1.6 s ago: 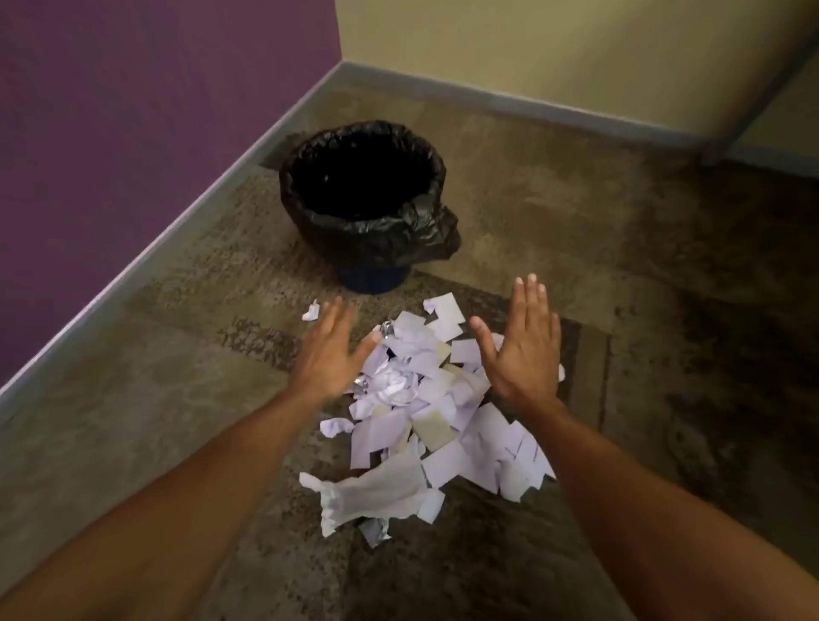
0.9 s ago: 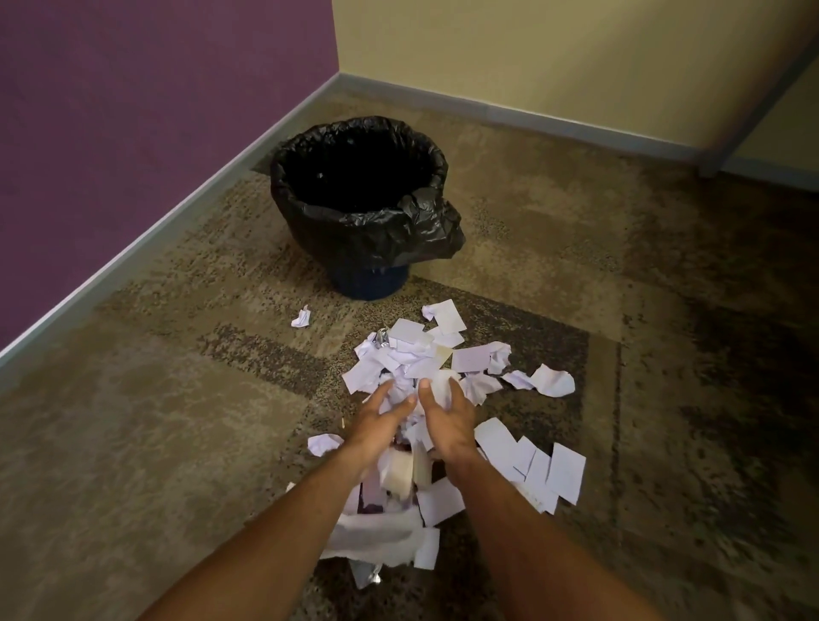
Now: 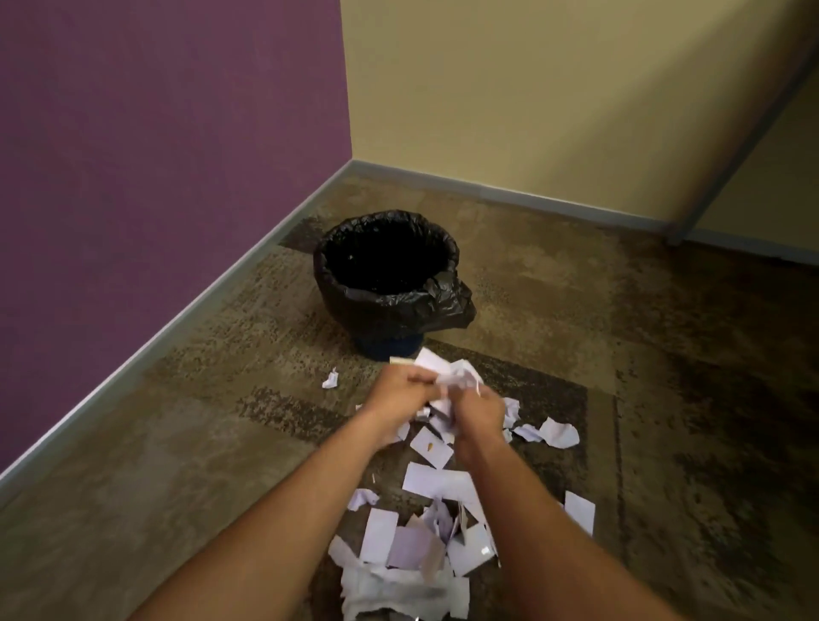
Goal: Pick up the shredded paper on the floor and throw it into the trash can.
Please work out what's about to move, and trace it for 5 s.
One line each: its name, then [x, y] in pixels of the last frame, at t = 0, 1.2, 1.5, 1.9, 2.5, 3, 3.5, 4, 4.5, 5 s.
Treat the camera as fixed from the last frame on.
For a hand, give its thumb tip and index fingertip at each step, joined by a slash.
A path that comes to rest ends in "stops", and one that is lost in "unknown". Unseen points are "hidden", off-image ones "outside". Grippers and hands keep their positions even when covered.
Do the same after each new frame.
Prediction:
pile of paper scraps: [442, 384] [461, 476] [461, 476] [435, 428] [438, 439] [437, 471] [426, 373] [398, 246] [459, 496] [459, 496]
crumpled silver foil: [447, 398] [447, 398] [447, 398] [442, 415] hidden hidden hidden [422, 408] stops
left hand: [444, 392]/[444, 379] [389, 351]/[369, 328] [405, 421]/[372, 385] [436, 445]/[416, 413] [445, 426]/[419, 395] [438, 437]/[440, 419] [434, 375]/[431, 355] [392, 219]/[389, 213] [322, 260]/[324, 258] [363, 393]/[336, 371]
right hand: [452, 380]/[445, 379] [488, 328]/[496, 310] [492, 411]/[516, 392] [444, 422]/[466, 400] [435, 410]/[459, 396] [433, 421]/[438, 417] [432, 363]/[431, 353] [400, 219]/[397, 223] [475, 261]/[470, 253] [504, 400]/[526, 390]

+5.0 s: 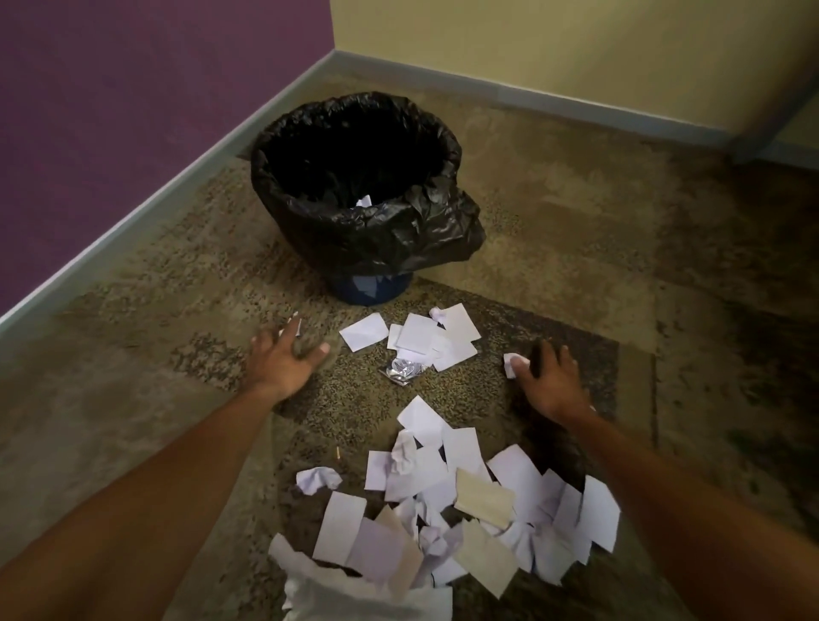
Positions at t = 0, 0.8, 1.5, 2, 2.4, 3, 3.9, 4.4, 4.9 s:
pile of paper scraps: [448, 499] [448, 499] [448, 499] [432, 486] [436, 512] [434, 516] [405, 447] [407, 440] [398, 421]
white paper towel: [346, 594] [346, 594] [346, 594] [346, 594] [346, 594] outside [414, 484] [409, 486] [429, 497]
left hand: [329, 345]/[298, 317] [406, 367]/[386, 326] [400, 338]/[383, 305] [438, 408]/[444, 381] [396, 432]/[400, 402] [396, 521]/[361, 482] [416, 509]/[401, 437] [402, 416]/[351, 392] [418, 414]/[415, 419]
right hand: [513, 358]/[541, 345] [404, 352]/[412, 319] [507, 366]/[520, 347] [437, 400]/[431, 371] [519, 405]/[531, 381] [484, 486]/[506, 444] [438, 492]/[485, 415] [441, 415]/[471, 408] [412, 424]/[409, 421]

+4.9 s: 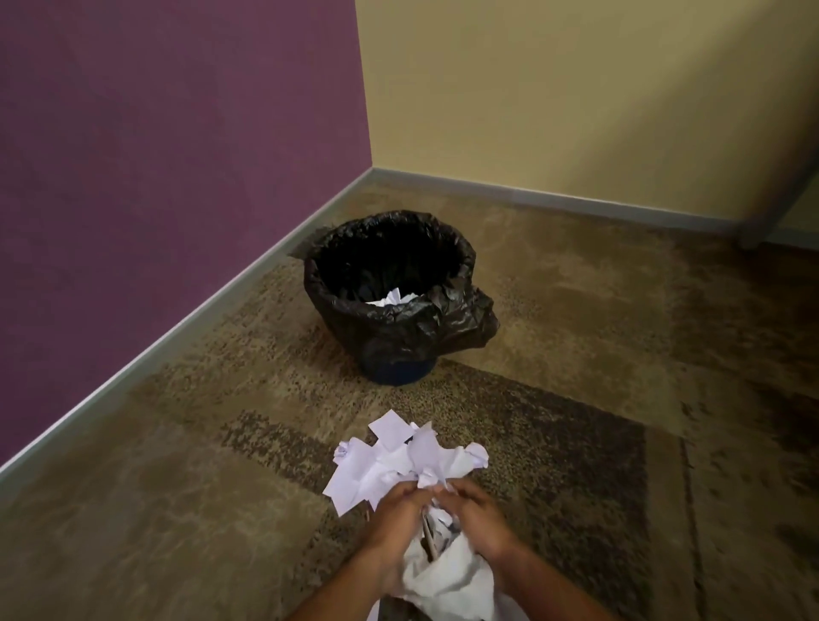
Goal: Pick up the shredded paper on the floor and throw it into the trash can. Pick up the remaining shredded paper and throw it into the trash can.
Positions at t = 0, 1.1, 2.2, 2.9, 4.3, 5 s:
pile of paper scraps: [422, 499] [385, 246] [402, 476] [416, 520] [423, 555] [380, 305]
white paper towel: [450, 579] [400, 270] [400, 415] [406, 466] [426, 489] [417, 220]
left hand: [441, 493]/[438, 499] [345, 177]/[348, 195] [383, 434]/[346, 405] [404, 498]/[406, 470] [428, 560]/[440, 532] [395, 281]/[393, 264]
right hand: [436, 503]/[433, 500] [429, 161]/[415, 212] [436, 425]/[454, 385] [433, 524]/[422, 484] [414, 524]/[424, 520] [399, 273]/[404, 260]

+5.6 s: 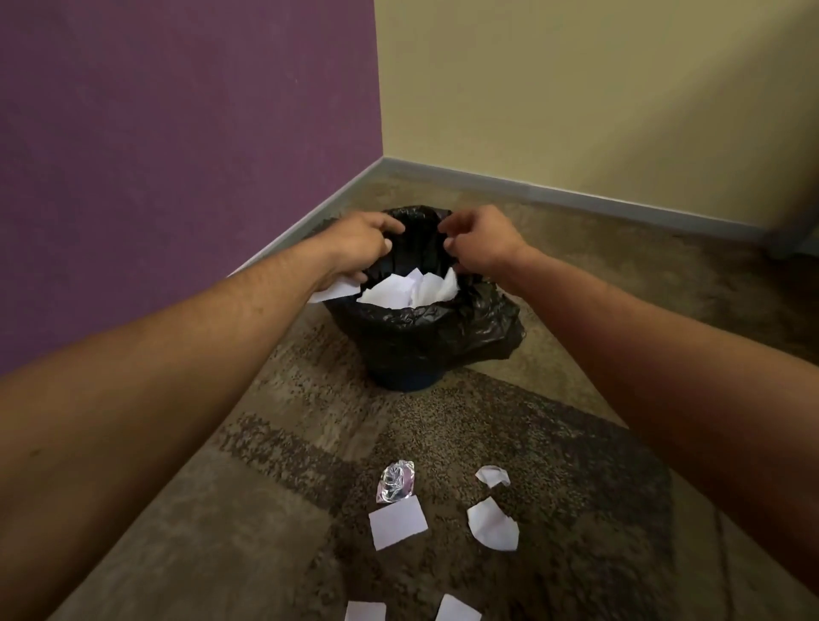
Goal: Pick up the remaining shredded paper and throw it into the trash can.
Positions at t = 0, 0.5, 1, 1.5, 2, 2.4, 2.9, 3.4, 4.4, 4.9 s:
crumpled silver foil: [397, 481] [397, 481] [423, 499] [442, 603] [435, 607] hidden hidden hidden hidden hidden
green and silver wrapper: outside outside outside outside outside outside [435, 614] [440, 539] hidden hidden
left hand: [383, 240]/[406, 226] [309, 306]/[308, 295] [433, 531]/[421, 481] outside/[401, 573] outside/[431, 571] outside/[442, 576] outside/[452, 580] [426, 487]/[438, 465] [397, 216]/[395, 219] [379, 462]/[371, 439]
right hand: [454, 242]/[442, 226] [524, 319]/[521, 311] [462, 507]/[469, 482] outside/[464, 581] outside/[445, 567] outside/[449, 564] [451, 612]/[436, 585] [430, 494]/[430, 484] [472, 230]/[460, 222] [427, 490]/[435, 457]

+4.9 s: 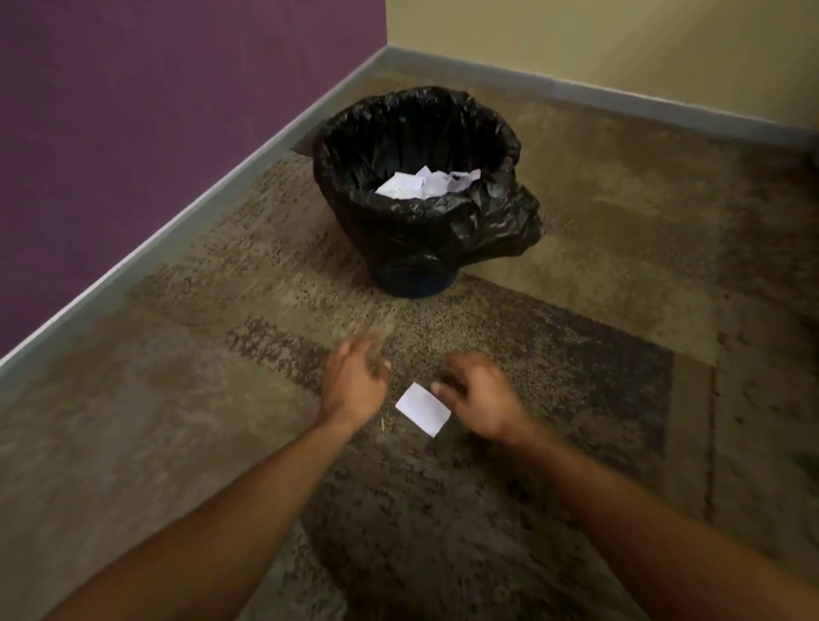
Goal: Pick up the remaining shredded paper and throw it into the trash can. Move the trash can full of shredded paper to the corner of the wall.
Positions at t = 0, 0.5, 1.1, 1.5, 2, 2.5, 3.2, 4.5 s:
trash can with black liner: [421, 190] [421, 190] [421, 190] [421, 190] [418, 187] [409, 159] outside [409, 49]
white rectangular paper slip: [422, 408] [410, 417] [431, 334] [484, 138] [415, 301] stops
left hand: [387, 360]/[379, 340] [385, 426]/[387, 421] [373, 408]/[382, 396] [397, 193]/[394, 178] [369, 165]/[354, 142] [328, 107]/[312, 110] outside [371, 8]/[361, 11]
right hand: [434, 384]/[442, 356] [424, 421]/[424, 408] [429, 356]/[433, 332] [478, 172]/[499, 149] [487, 151]/[523, 136] [481, 103]/[499, 109] outside outside/[456, 6]

